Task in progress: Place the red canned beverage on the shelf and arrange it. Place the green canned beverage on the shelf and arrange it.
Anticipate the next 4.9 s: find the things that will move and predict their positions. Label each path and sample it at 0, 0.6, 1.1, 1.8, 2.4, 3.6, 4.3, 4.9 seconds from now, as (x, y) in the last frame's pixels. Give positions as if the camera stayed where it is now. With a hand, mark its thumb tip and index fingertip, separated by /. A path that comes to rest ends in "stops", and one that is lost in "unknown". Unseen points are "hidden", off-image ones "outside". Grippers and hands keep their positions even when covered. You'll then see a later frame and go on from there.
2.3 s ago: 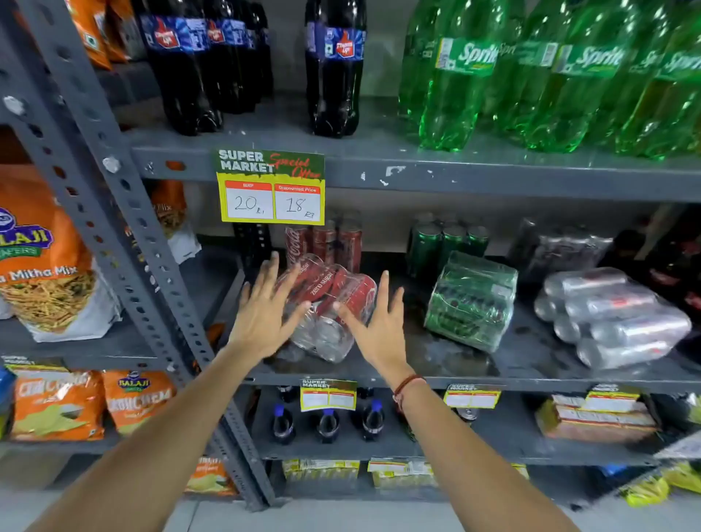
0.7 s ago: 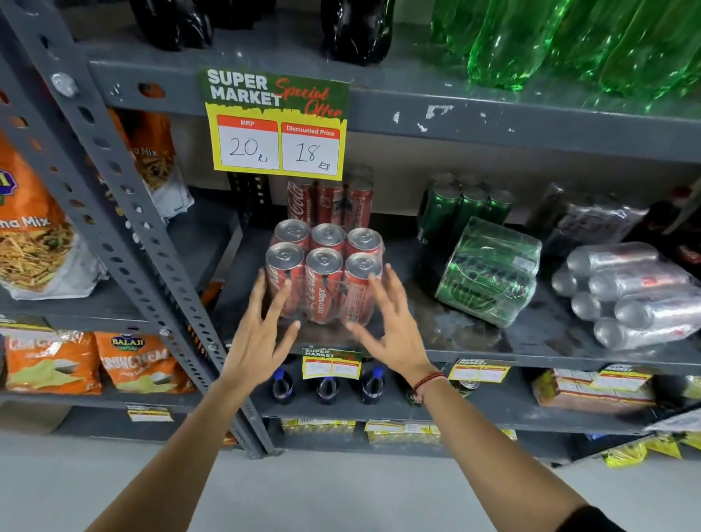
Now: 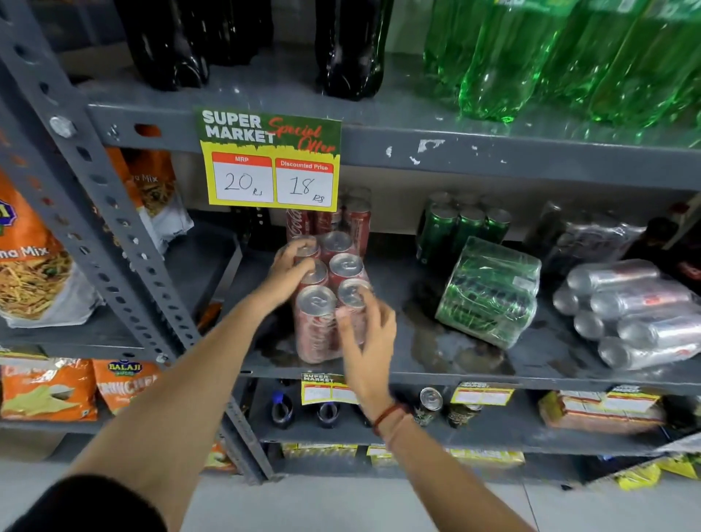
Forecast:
red Coca-Cola can six-pack: (329, 296) (320, 294) (315, 285) (327, 286) stops
green can six-pack: (490, 292) (490, 292) (490, 292) (490, 292) (492, 287) (515, 285) (518, 301) (497, 293)
left hand: (310, 263)/(314, 244) (372, 303)/(295, 283) (304, 309)/(291, 247) (404, 273)/(366, 216) (520, 286)/(441, 282) (539, 284)/(480, 263) (466, 267)/(439, 252) (512, 313)/(465, 267)
right hand: (340, 313)/(353, 289) (319, 250)/(320, 231) (329, 270)/(357, 245) (469, 239)/(494, 225) (491, 265)/(499, 244) (526, 250)/(516, 241) (551, 289)/(551, 269) (510, 267)/(511, 249)

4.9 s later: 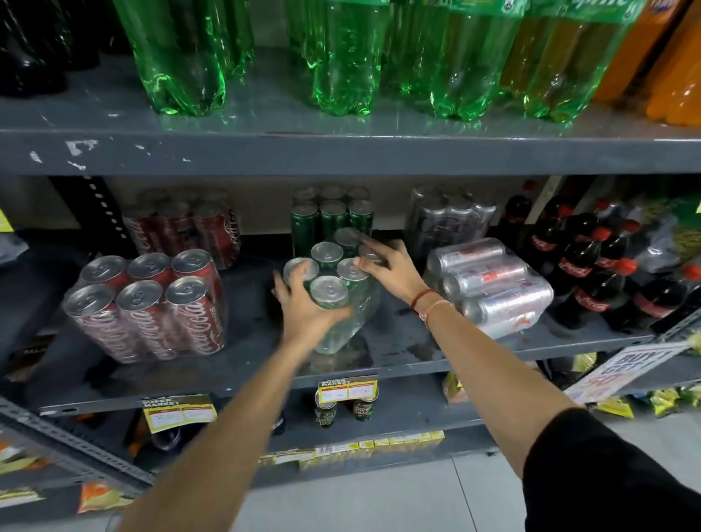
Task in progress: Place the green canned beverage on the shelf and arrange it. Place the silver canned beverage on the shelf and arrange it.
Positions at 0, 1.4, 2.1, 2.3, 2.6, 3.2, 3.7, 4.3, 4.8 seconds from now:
silver Diet Coke can six-pack: (490, 286) (477, 291) (485, 290) (478, 287) (481, 291) (492, 283) (485, 279) (477, 278) (489, 300)
left hand: (354, 307)/(311, 265) (503, 271)/(487, 240) (484, 288)/(445, 241) (467, 304)/(428, 257) (467, 306)/(441, 267) (489, 315)/(486, 250) (475, 304)/(448, 230) (472, 304)/(454, 237) (480, 324)/(466, 253)
right hand: (355, 261)/(362, 241) (506, 275)/(544, 286) (493, 299)/(523, 271) (473, 307)/(500, 289) (525, 276)/(538, 259) (526, 286)/(536, 272) (510, 269)/(545, 236) (501, 299)/(506, 238) (517, 321)/(522, 257)

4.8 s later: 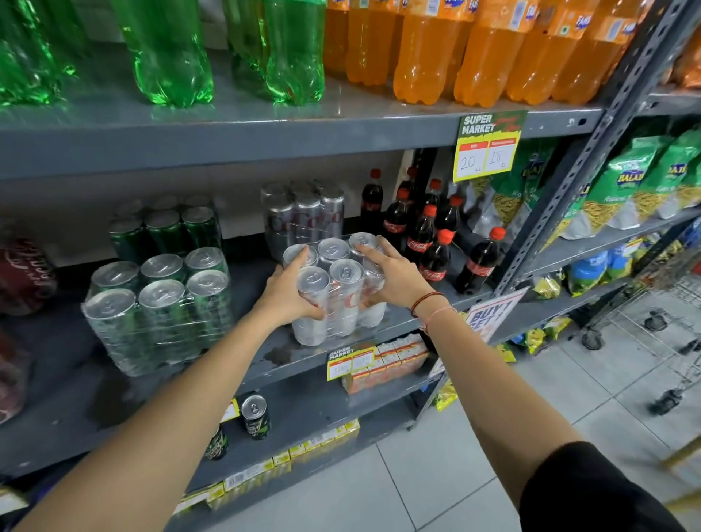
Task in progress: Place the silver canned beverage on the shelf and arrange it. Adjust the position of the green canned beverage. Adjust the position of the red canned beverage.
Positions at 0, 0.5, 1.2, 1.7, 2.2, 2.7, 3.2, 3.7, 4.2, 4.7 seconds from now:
red Coca-Cola can six-pack: (11, 378) (11, 378) (11, 378) (11, 378) (11, 378) (11, 378) (11, 378) (11, 378) outside outside
green can six-pack: (160, 309) (160, 309) (160, 309) (168, 310) (166, 328) (166, 342) (162, 343) (149, 349) (157, 342) (157, 342)
left hand: (325, 314)/(305, 246) (327, 319)/(308, 251) (232, 301)/(191, 220) (155, 352)/(129, 264) (145, 369)/(124, 286) (143, 384)/(121, 298) (139, 385)/(119, 300) (121, 391)/(104, 305) outside outside
right hand: (362, 304)/(358, 241) (362, 309)/(359, 245) (260, 287)/(284, 207) (189, 343)/(179, 261) (194, 353)/(175, 278) (195, 367)/(177, 289) (192, 369)/(175, 289) (172, 380)/(165, 291) outside outside

